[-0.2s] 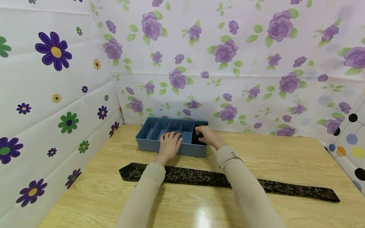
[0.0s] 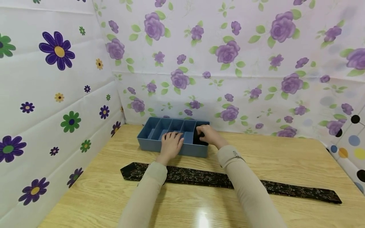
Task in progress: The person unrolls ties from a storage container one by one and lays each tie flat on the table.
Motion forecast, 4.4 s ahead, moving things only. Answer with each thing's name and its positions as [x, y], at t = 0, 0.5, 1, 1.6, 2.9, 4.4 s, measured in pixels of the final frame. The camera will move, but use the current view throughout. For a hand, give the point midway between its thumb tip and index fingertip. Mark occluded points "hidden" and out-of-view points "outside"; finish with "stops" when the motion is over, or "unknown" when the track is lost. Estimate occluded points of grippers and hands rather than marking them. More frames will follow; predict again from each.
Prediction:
navy tie with red flowers: [198, 138] [199, 138] [199, 138] [199, 137] [202, 136] [218, 149]
right hand: [197, 137] [198, 136] [198, 136] [198, 136] [201, 136] [218, 152]

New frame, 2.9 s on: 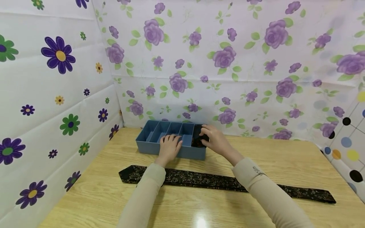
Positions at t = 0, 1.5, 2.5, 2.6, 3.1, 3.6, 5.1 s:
navy tie with red flowers: [200, 138] [215, 150] [219, 166] [220, 168] [221, 178] [221, 189] [222, 193]
left hand: [180, 138] [181, 138] [196, 147] [200, 149] [211, 170] [214, 187] [215, 188]
right hand: [199, 138] [216, 153] [221, 168] [222, 170] [224, 179] [222, 189] [221, 186]

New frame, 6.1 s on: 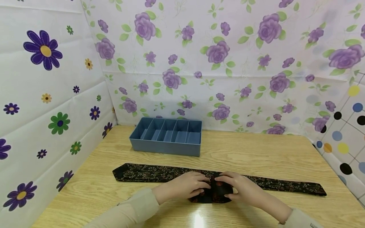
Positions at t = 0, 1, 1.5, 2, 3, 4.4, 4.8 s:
left hand: [205, 188] [206, 198] [205, 199] [205, 199] [206, 199] [190, 199] [186, 200]
right hand: [216, 186] [217, 191] [219, 192] [221, 193] [233, 193] stops

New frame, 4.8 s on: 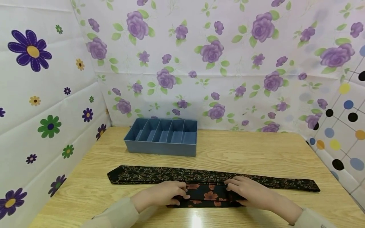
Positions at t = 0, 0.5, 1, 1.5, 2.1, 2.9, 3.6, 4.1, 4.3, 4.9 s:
navy tie with red flowers: [208, 196] [209, 196] [217, 197] [219, 197] [219, 198] [216, 198] [211, 197] [210, 197] stops
left hand: [182, 201] [193, 198] [211, 200] [211, 200] [209, 201] [206, 201] [198, 201] [196, 200] [196, 200] [192, 200]
right hand: [227, 194] [228, 194] [231, 195] [232, 195] [234, 196] stops

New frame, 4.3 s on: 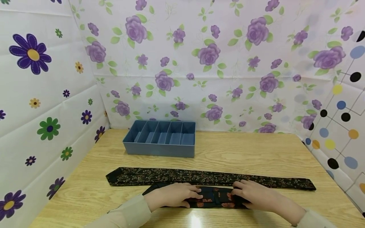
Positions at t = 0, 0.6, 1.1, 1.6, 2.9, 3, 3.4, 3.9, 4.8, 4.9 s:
left hand: [194, 201] [190, 201] [190, 201] [204, 200] [219, 206] [219, 206] unknown
right hand: [232, 197] [234, 196] [235, 197] [235, 197] [238, 198] [238, 197] [241, 198] [242, 196] [247, 198] [247, 198]

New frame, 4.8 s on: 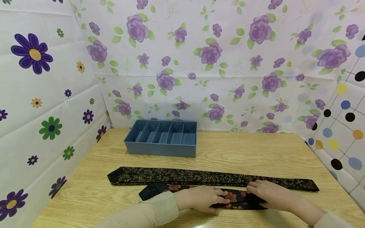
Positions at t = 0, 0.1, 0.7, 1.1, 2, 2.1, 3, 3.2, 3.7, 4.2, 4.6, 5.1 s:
navy tie with red flowers: [209, 198] [208, 198] [210, 198] [211, 198] [219, 198] [219, 198] [216, 198] [216, 197] [218, 198] [209, 198] stops
right hand: [249, 198] [249, 198] [251, 198] [253, 199] [252, 199] [252, 199] [250, 198] [251, 200] [251, 201] [251, 201] [254, 200] [256, 202]

